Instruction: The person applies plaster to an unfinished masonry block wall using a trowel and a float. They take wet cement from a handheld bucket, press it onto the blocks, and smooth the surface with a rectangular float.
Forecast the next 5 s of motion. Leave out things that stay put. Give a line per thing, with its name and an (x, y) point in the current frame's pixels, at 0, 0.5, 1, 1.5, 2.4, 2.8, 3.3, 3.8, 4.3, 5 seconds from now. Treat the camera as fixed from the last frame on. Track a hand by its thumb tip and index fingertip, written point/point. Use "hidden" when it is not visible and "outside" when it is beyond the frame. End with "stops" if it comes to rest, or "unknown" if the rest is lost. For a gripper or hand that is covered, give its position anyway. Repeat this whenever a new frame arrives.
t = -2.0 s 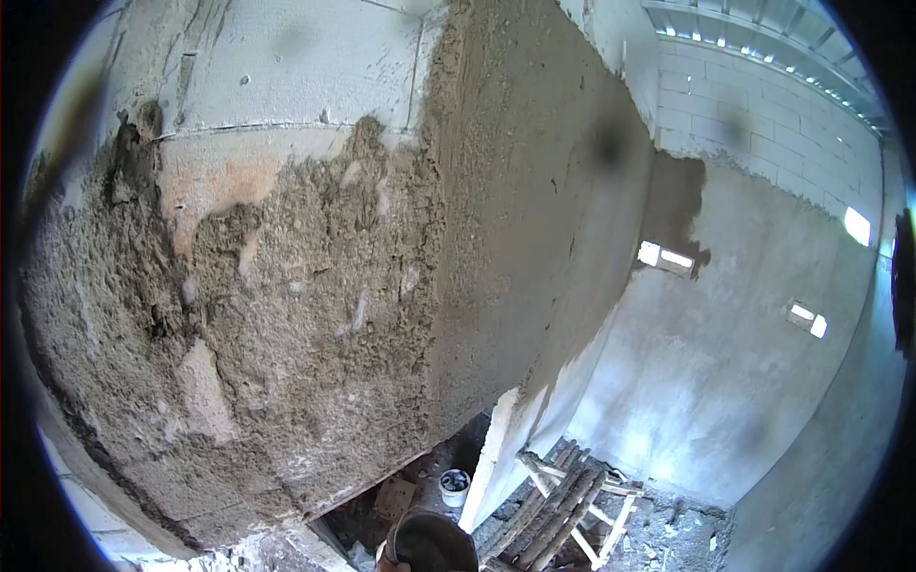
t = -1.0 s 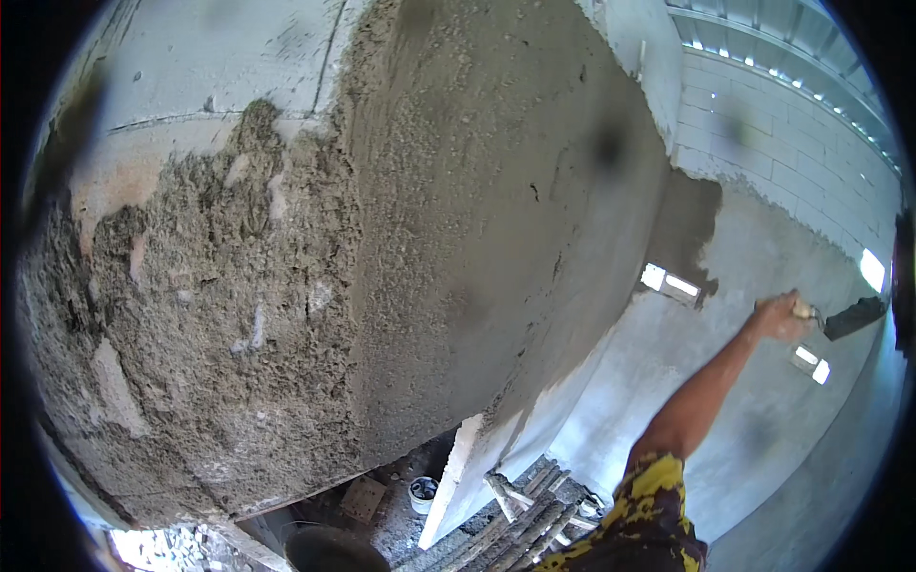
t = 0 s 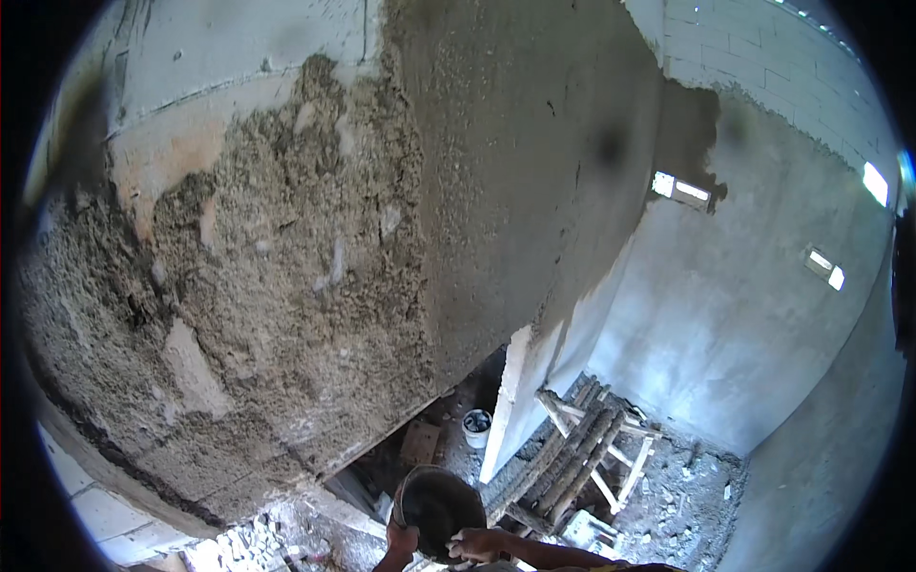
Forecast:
round plastic mortar bucket: (438, 512) (444, 478) (441, 488) (415, 529) (455, 481) (442, 483) (405, 537) (422, 519) (449, 478) (408, 513)
wooden-handled steel trowel: (441, 523) (486, 443) (821, 283) (468, 452) (507, 441) (787, 275) (476, 384) (427, 530) (468, 468) (836, 338)
left hand: (413, 527)/(402, 506) (431, 500)/(426, 494) (429, 517)/(416, 505) (403, 552)/(394, 539) (434, 504)/(426, 491) (426, 507)/(416, 499) (385, 556)/(381, 553) (399, 537)/(386, 512) (428, 501)/(423, 492) (398, 539)/(388, 532)
right hand: (453, 556)/(455, 555) (521, 479)/(514, 489) (769, 266)/(777, 270) (510, 486)/(513, 481) (531, 490)/(530, 493) (743, 316)/(747, 305) (514, 434)/(514, 419) (466, 559)/(454, 556) (492, 501)/(500, 506) (755, 295)/(758, 298)

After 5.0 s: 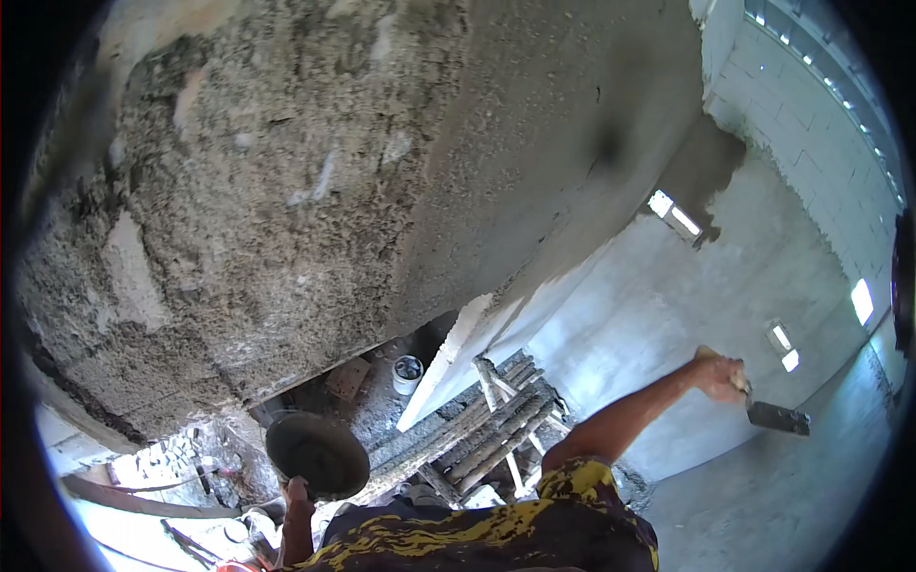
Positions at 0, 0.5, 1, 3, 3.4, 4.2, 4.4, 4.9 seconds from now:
round plastic mortar bucket: (316, 455) (279, 492) (345, 441) (392, 416) (381, 414) (318, 470) (341, 459) (409, 420)
wooden-handled steel trowel: (773, 416) (343, 476) hidden (408, 415) (631, 374) (354, 468) (369, 460) (415, 430)
left hand: (303, 482)/(294, 472) (264, 505)/(252, 487) (325, 452)/(317, 431) (364, 437)/(359, 416) (355, 433)/(349, 416) (295, 488)/(287, 466) (321, 473)/(317, 455) (383, 436)/(378, 416)
right hand: (712, 345)/(714, 348) (374, 503)/(376, 498) (372, 455)/(375, 453) (426, 456)/(424, 457) (594, 419)/(592, 415) (365, 496)/(365, 485) (371, 509)/(364, 500) (432, 470)/(432, 472)

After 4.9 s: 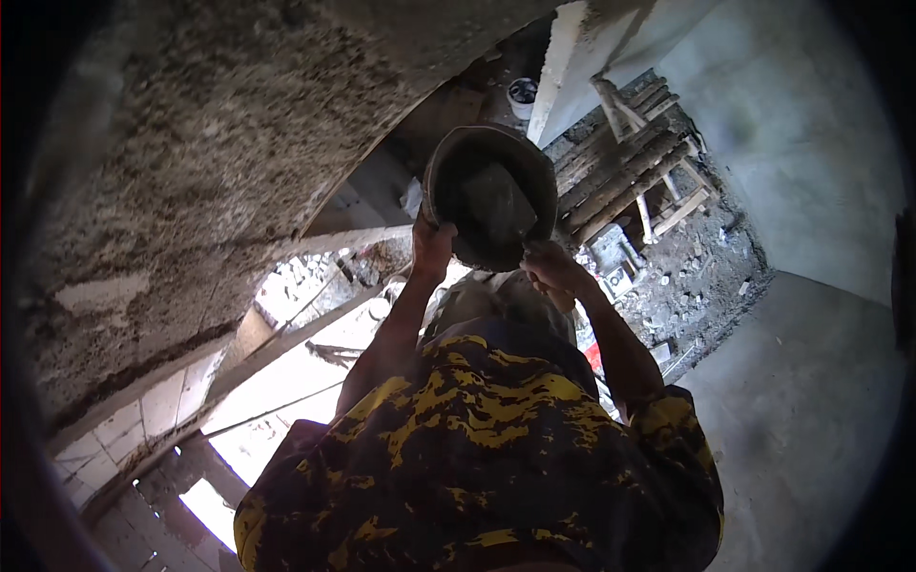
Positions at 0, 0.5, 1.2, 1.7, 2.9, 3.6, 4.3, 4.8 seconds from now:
round plastic mortar bucket: (490, 197) (481, 176) (376, 292) (439, 254) (393, 269) (425, 247) (495, 173) (402, 264)
wooden-handled steel trowel: (504, 207) (730, 175) (393, 235) (440, 272) (523, 61) (425, 272) (713, 141) (583, 42)
left hand: (453, 227)/(447, 199) (447, 206)/(438, 185) (358, 319)/(353, 306) (409, 279)/(401, 249) (373, 303)/(367, 282) (397, 275)/(378, 240) (463, 205)/(457, 188) (382, 296)/(379, 286)
right hand: (524, 264)/(525, 265) (703, 245)/(694, 234) (425, 284)/(436, 279) (456, 309)/(463, 307) (541, 125)/(551, 116) (438, 316)/(440, 308) (703, 236)/(690, 223) (606, 113)/(634, 114)

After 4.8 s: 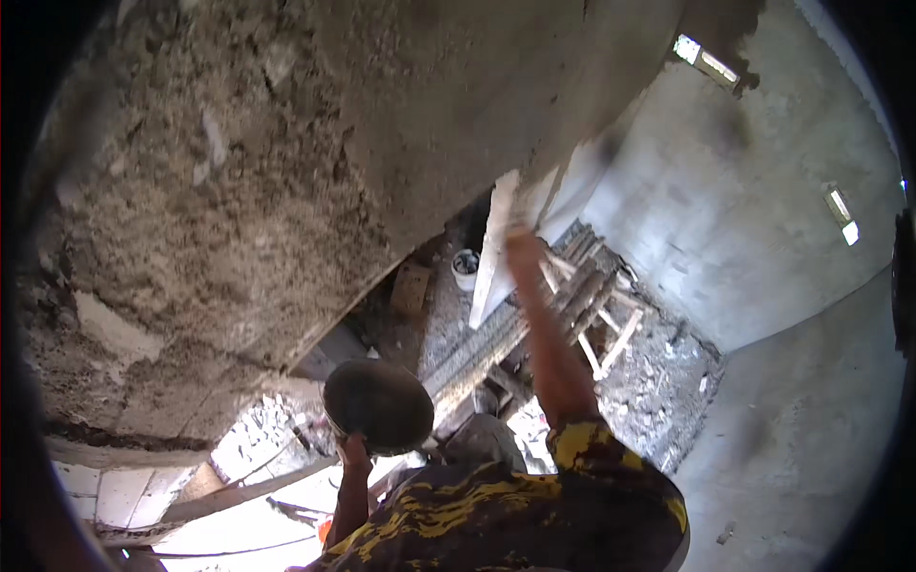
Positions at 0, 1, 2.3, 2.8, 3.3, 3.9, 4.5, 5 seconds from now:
round plastic mortar bucket: (378, 408) (433, 377) (476, 329) (404, 361) (365, 422) (396, 380) (413, 345) (373, 392)
wooden-handled steel trowel: (512, 204) (434, 378) (480, 339) (740, 250) (460, 248) (433, 404) (499, 265) (647, 193)
left hand: (361, 435)/(358, 427) (402, 400)/(393, 378) (445, 350)/(439, 330) (384, 402)/(378, 388) (355, 445)/(356, 443) (395, 413)/(367, 391) (391, 376)/(390, 374) (362, 422)/(362, 422)
right hand: (533, 252)/(552, 248) (456, 418)/(465, 424) (498, 382)/(503, 386) (696, 297)/(692, 292) (488, 302)/(497, 289) (442, 429)/(449, 426) (538, 323)/(525, 317) (616, 246)/(627, 248)

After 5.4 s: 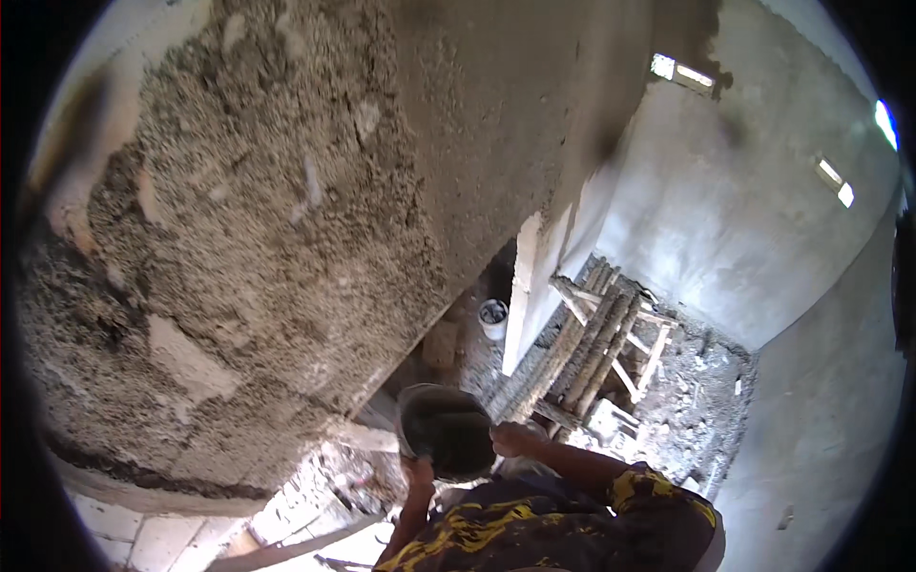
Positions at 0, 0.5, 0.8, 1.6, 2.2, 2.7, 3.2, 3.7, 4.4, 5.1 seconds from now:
round plastic mortar bucket: (445, 432) (492, 395) (493, 363) (440, 453) (468, 411) (461, 406) (495, 375) (515, 347) (535, 340) (524, 328)
wooden-handled steel trowel: (461, 432) (487, 403) (561, 321) (476, 267) (462, 389) (466, 401) (505, 380) (526, 342) (537, 360) (553, 330)
left hand: (425, 454)/(412, 443) (466, 420)/(456, 398) (472, 395)/(465, 383) (433, 478)/(428, 476) (446, 434)/(433, 416) (447, 428)/(432, 409) (473, 402)/(457, 383) (501, 371)/(481, 350) (516, 367)/(499, 332) (502, 356)/(491, 336)
right hand: (492, 444)/(497, 438) (512, 435)/(515, 443) (582, 366)/(572, 375) (505, 325)/(511, 325) (484, 408)/(489, 406) (496, 418)/(501, 414) (523, 404)/(522, 397) (557, 385)/(540, 373) (549, 379)/(552, 385) (570, 368)/(562, 378)

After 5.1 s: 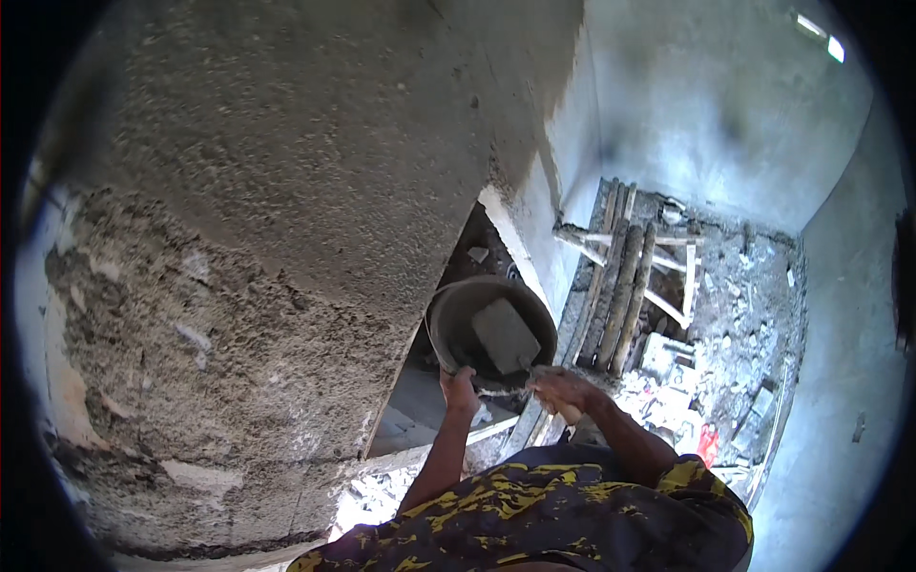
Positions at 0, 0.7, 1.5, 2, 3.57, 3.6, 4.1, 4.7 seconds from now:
round plastic mortar bucket: (491, 333) (478, 364) (487, 343) (491, 339) (468, 408) (469, 404) (497, 334) (504, 310)
wooden-handled steel trowel: (508, 340) (732, 188) (513, 360) (508, 334) (447, 316) (459, 343) (494, 354) (667, 97)
left hand: (473, 372)/(459, 352) (464, 398)/(450, 386) (472, 381)/(450, 364) (475, 379)/(459, 361) (463, 434)/(454, 428) (465, 428)/(455, 421) (478, 371)/(462, 351) (492, 342)/(481, 331)
right hand: (535, 380)/(533, 389) (669, 203)/(679, 208) (527, 381)/(527, 373) (535, 375)/(544, 379) (483, 363)/(481, 337) (498, 376)/(495, 354) (515, 384)/(523, 389) (664, 158)/(652, 160)

